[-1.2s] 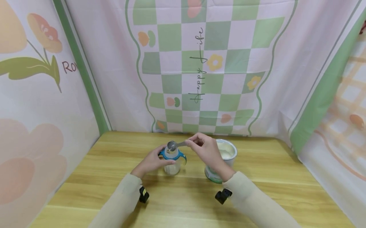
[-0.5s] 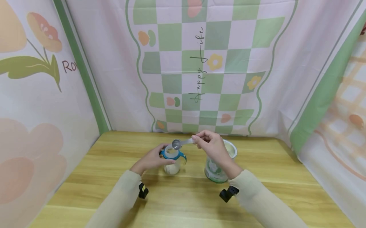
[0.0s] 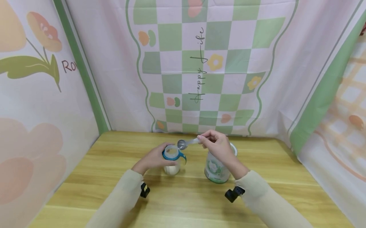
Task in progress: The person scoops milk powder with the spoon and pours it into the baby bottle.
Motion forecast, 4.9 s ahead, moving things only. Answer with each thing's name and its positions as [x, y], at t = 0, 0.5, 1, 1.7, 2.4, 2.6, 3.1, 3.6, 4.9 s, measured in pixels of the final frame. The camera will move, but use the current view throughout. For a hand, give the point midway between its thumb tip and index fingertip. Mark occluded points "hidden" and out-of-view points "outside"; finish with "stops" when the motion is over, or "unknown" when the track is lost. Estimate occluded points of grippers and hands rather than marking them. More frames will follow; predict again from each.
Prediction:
metal measuring spoon: [189, 142] [197, 142] [207, 141] [222, 141] [227, 147] [228, 148] [226, 150] [224, 151] [219, 150]
left hand: [184, 153] [189, 149] [195, 146] [212, 148] [221, 149] [222, 149] [225, 149] [230, 151] [229, 151]
right hand: [206, 138] [215, 138] [227, 137] [242, 137] [245, 143] [243, 144] [238, 146] [236, 146] [227, 150]

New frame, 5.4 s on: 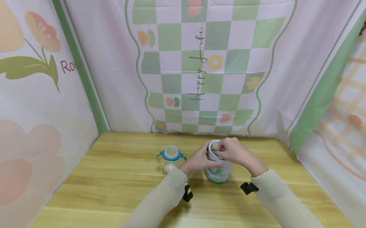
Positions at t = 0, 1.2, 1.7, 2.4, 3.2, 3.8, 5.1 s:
metal measuring spoon: [217, 151] [222, 150] [223, 150] [225, 149] [226, 147] [229, 150] [227, 145]
right hand: [225, 153] [233, 147] [238, 145] [240, 146] [244, 143] [247, 147] [246, 142]

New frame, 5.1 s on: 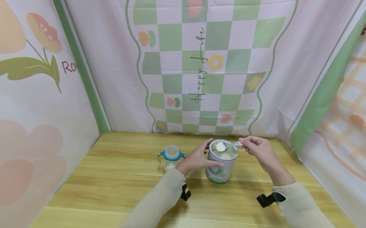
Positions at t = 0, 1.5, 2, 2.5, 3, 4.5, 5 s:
metal measuring spoon: [228, 146] [207, 142] [200, 142] [192, 141] [186, 142] [178, 146] [177, 148]
left hand: [225, 149] [207, 142] [199, 141] [190, 143] [183, 146] [181, 153] [182, 153]
right hand: [247, 142] [225, 137] [218, 137] [210, 136] [203, 137] [192, 142] [188, 148]

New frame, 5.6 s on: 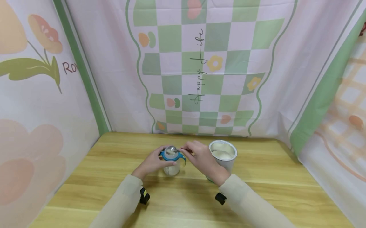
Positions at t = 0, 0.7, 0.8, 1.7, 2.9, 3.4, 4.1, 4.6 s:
metal measuring spoon: [177, 150] [177, 152] [177, 152] [177, 151] [179, 146] [181, 145] [189, 142] [201, 140]
left hand: [181, 154] [181, 154] [181, 153] [180, 153] [180, 153] [182, 154] [185, 149] [192, 145]
right hand: [188, 151] [190, 157] [189, 157] [189, 156] [196, 144] [199, 141] [207, 138] [219, 136]

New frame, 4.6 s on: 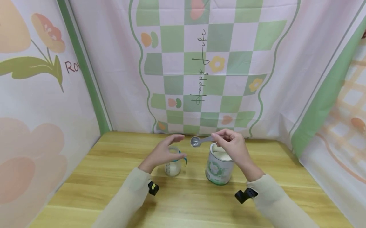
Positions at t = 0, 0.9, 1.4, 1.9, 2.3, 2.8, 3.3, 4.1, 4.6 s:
metal measuring spoon: [202, 140] [222, 142] [227, 147] [229, 149] [228, 151] [228, 151] [226, 153] [225, 154] [222, 154]
left hand: [193, 146] [214, 149] [222, 152] [224, 151] [227, 151] [232, 153] stops
right hand: [221, 136] [240, 137] [243, 142] [242, 145] [240, 147] [238, 148] [236, 149] [234, 153] [231, 154]

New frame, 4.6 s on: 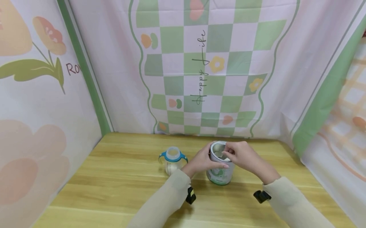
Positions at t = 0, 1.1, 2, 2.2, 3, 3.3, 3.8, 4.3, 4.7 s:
metal measuring spoon: [223, 154] [225, 153] [226, 151] [227, 151] [228, 149] [228, 149] [228, 147] [226, 146] [224, 144]
left hand: [232, 153] [232, 153] [232, 153] [232, 153] [231, 152] [231, 152] [232, 153] [226, 149] [223, 147]
right hand: [232, 154] [237, 148] [244, 146] [245, 146] [247, 144] [246, 144] [246, 142] [245, 141] [243, 140]

